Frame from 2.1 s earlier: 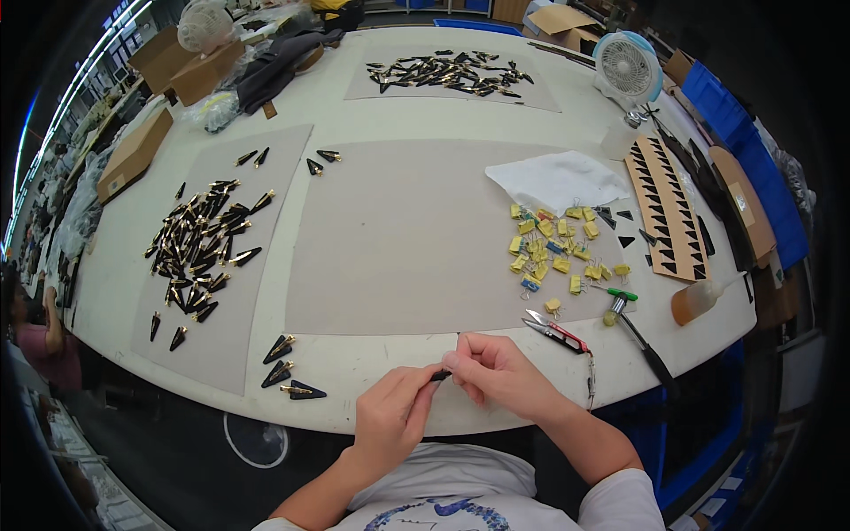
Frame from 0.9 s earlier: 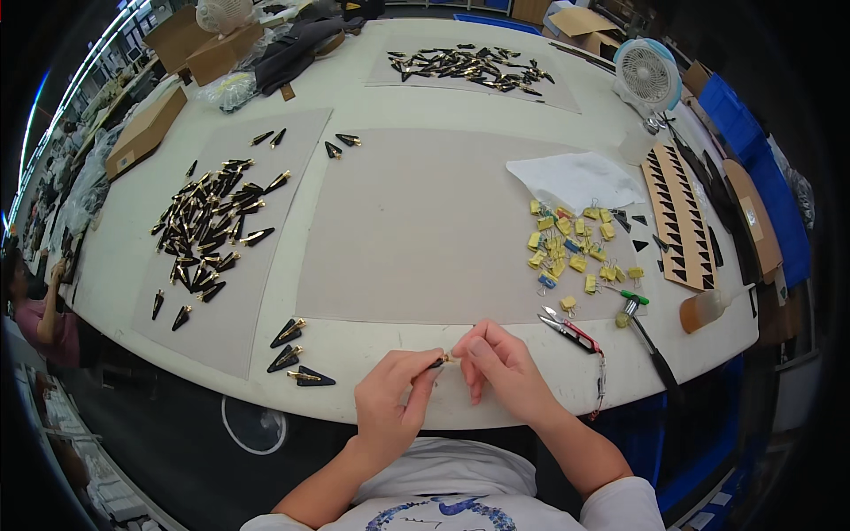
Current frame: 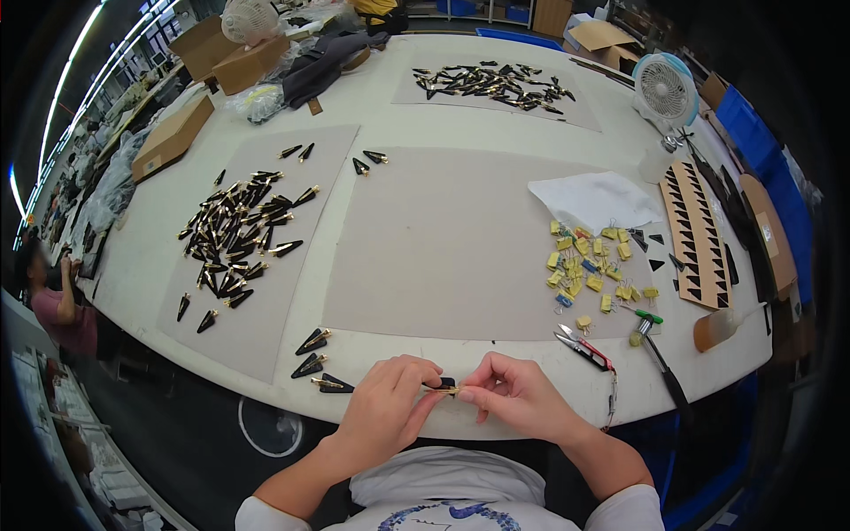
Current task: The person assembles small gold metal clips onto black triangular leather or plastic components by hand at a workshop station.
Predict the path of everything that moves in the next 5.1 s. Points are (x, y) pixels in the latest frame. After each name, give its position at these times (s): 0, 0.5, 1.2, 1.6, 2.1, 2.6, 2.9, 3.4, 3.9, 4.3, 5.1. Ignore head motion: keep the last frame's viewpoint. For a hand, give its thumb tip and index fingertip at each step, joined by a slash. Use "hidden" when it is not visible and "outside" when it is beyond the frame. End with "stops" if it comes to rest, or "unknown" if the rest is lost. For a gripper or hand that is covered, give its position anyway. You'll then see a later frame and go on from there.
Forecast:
black triangular piece with gold clip: (445, 385) (440, 381) (434, 341) (433, 339) (425, 328) (422, 337) (425, 335) (430, 338) (429, 338) (517, 196) (581, 280)
yellow padded binder clip: (563, 299) (524, 329) (453, 378) (452, 373) (442, 359) (441, 364) (444, 363) (448, 362) (448, 361) (523, 214) (581, 305)
small black-handled hammer: (659, 362) (659, 362) (659, 362) (659, 362) (659, 362) (681, 365) (695, 371) stops
red and black thread snips: (584, 349) (584, 349) (584, 349) (584, 349) (584, 349) (584, 349) (584, 349) (686, 366) stops
green-handled awl: (647, 316) (647, 316) (647, 316) (647, 316) (647, 316) (647, 316) (647, 316) (647, 316) (672, 354) (663, 348) (663, 348)
pile of yellow binder clips: (591, 264) (591, 264) (591, 264) (591, 264) (591, 264) (591, 264) (591, 264) (591, 264) (591, 264) (586, 261) (596, 347)
left hand: (435, 395)/(432, 378) (438, 392)/(436, 392) (441, 384)/(435, 342) (436, 382)/(433, 344) (433, 369)/(424, 337) (427, 373)/(421, 341) (430, 373)/(422, 341) (432, 371)/(428, 344) (431, 369)/(427, 345) (526, 223)/(516, 206) (580, 308)/(576, 284)
right hand: (465, 392)/(470, 393) (512, 344)/(522, 336) (466, 374)/(458, 373) (462, 392)/(462, 367) (559, 352)/(567, 331) (676, 370)/(681, 356) (635, 360)/(642, 345) (679, 381)/(684, 368) (666, 360)/(668, 351) (639, 249)/(632, 241) (614, 321)/(602, 309)

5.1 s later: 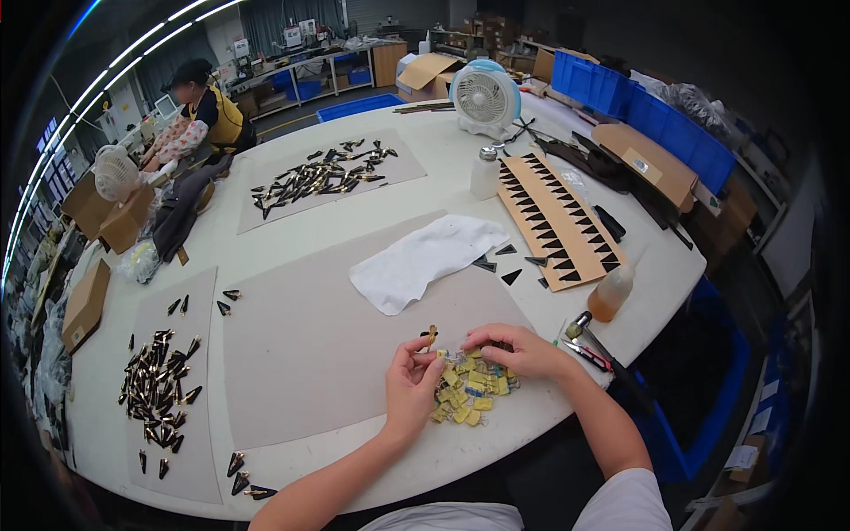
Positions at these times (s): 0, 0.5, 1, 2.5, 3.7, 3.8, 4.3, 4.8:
black triangular piece with gold clip: (430, 335) (340, 328) (343, 324) (343, 327) (342, 332) (360, 326) stops
yellow padded binder clip: (442, 354) (358, 343) (362, 339) (355, 341) (356, 345) (374, 340) (368, 342) (368, 344)
small black-handled hammer: (602, 350) (602, 350) (602, 350) (602, 350) (602, 350) (602, 350) (606, 331) (620, 328)
red and black thread snips: (588, 356) (588, 356) (588, 356) (588, 356) (588, 356) (590, 356) (605, 341) (614, 334)
white cloth: (426, 260) (426, 253) (510, 179) (631, 274) (624, 248) stops
left hand: (439, 359)/(428, 339) (357, 347)/(345, 334) (359, 345)/(348, 331) (356, 346)/(346, 332) (356, 348)/(348, 336) (365, 346)/(357, 333) stops
right hand: (484, 353)/(467, 347) (419, 287)/(420, 274) (547, 138)/(535, 128) (638, 278)/(637, 266) (590, 325)/(593, 307) (604, 350)/(608, 333) (611, 342)/(611, 332) (510, 286)/(504, 282)

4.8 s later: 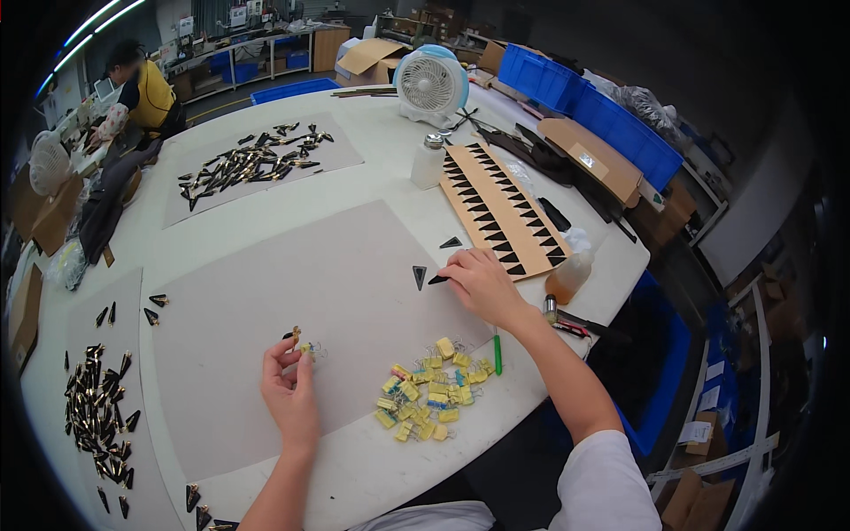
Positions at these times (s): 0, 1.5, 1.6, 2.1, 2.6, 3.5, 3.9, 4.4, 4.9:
black triangular piece with gold clip: (292, 335) (278, 334) (276, 342) (274, 396) (272, 415) (275, 415) (282, 415) (287, 416) (294, 420)
yellow padded binder clip: (308, 350) (297, 351) (296, 364) (295, 375) stops
black triangular piece: (438, 279) (356, 353) (332, 384) (318, 431) (310, 447) (312, 460) (315, 459) stops
left hand: (306, 354)/(297, 340) (295, 354)/(280, 341) (286, 366)/(274, 351) (311, 434)/(280, 399) (304, 449)/(274, 418) (309, 457)/(277, 418) (313, 456)/(284, 419) (311, 456)/(289, 421) (315, 456)/(298, 421)
right hand: (456, 281)/(449, 277) (358, 342)/(354, 344) (337, 374)/(327, 371) (324, 435)/(303, 405) (319, 436)/(317, 434) (319, 446)/(324, 446) (325, 449)/(322, 444) (329, 442)/(325, 440) (330, 443)/(324, 440)

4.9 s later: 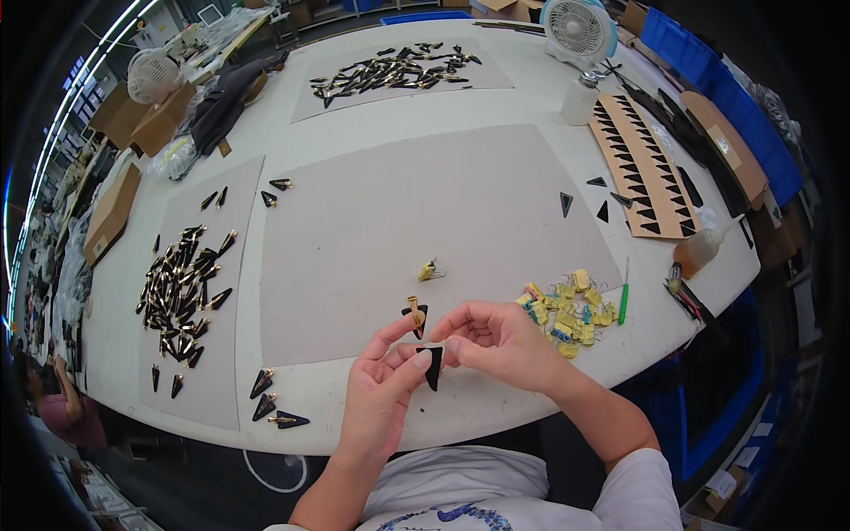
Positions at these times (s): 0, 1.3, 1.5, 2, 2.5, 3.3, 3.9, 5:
black triangular piece with gold clip: (416, 315) (414, 319) (412, 321) (416, 317) (400, 266) (427, 267) stops
black triangular piece: (432, 365) (426, 370) (428, 373) (434, 366) (524, 241) (581, 161) stops
left hand: (428, 358)/(417, 319) (420, 362)/(412, 321) (422, 366)/(413, 325) (425, 361)/(412, 323) (420, 313)/(400, 268) (428, 294)/(430, 274) stops
right hand: (448, 347)/(442, 343) (472, 343)/(470, 361) (456, 344)/(450, 352) (458, 346)/(455, 342) (526, 240)/(528, 237) (586, 161)/(589, 165) (666, 238)/(660, 237) (664, 225)/(668, 219)

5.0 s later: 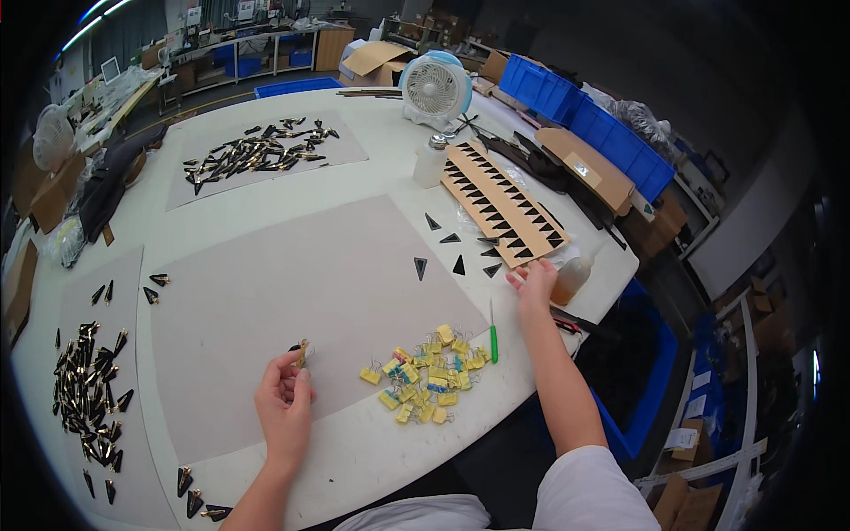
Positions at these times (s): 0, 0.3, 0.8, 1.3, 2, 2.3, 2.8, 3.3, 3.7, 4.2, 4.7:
black triangular piece with gold clip: (299, 349) (300, 348) (304, 350) (305, 349) (304, 349) (303, 349) (289, 345) (243, 406) (273, 437) (303, 429) (312, 454)
black triangular piece: (421, 267) (421, 267) (421, 267) (421, 267) (476, 261) (480, 269) stops
left hand: (306, 373)/(305, 357) (307, 372)/(306, 357) (308, 374)/(308, 359) (310, 372)/(309, 357) (308, 372)/(308, 357) (307, 371)/(308, 357) (293, 376)/(291, 357) (252, 441)/(247, 413) (278, 457)/(273, 440) (274, 445)/(301, 428) (307, 467)/(314, 458)
right hand: (529, 260)/(532, 254) (495, 242)/(494, 235) (479, 239)/(474, 237) (442, 259)/(438, 253) (477, 259)/(475, 252) (479, 257)/(481, 256) (435, 357)/(425, 328) (368, 386)/(360, 361) (358, 391)/(358, 382) (383, 392)/(370, 382) (379, 398)/(372, 394)

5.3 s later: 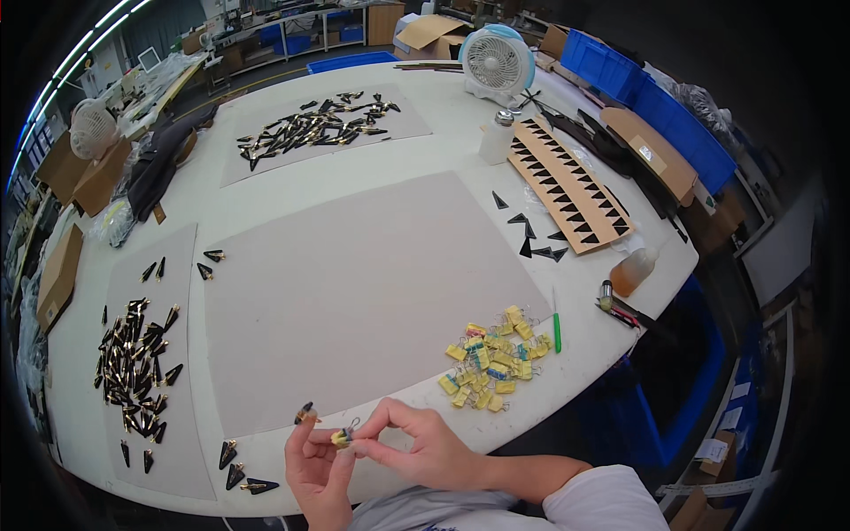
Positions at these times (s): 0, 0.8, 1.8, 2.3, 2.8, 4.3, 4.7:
black triangular piece with gold clip: (305, 413) (344, 435) (343, 459) stops
yellow padded binder clip: (343, 437) (383, 433) (378, 463) (368, 465) (365, 464) stops
left hand: (345, 450)/(314, 410) (346, 467)/(344, 443) (360, 470)/(353, 468) (361, 469)/(353, 468) (360, 466)/(351, 465) (360, 468)/(352, 470) (354, 454)/(347, 455)
right hand: (362, 450)/(361, 436) (405, 437)/(405, 432) (403, 458)/(412, 458) (401, 456)/(410, 459) (396, 456)/(406, 459) (396, 454)/(404, 457) (391, 451)/(398, 454)

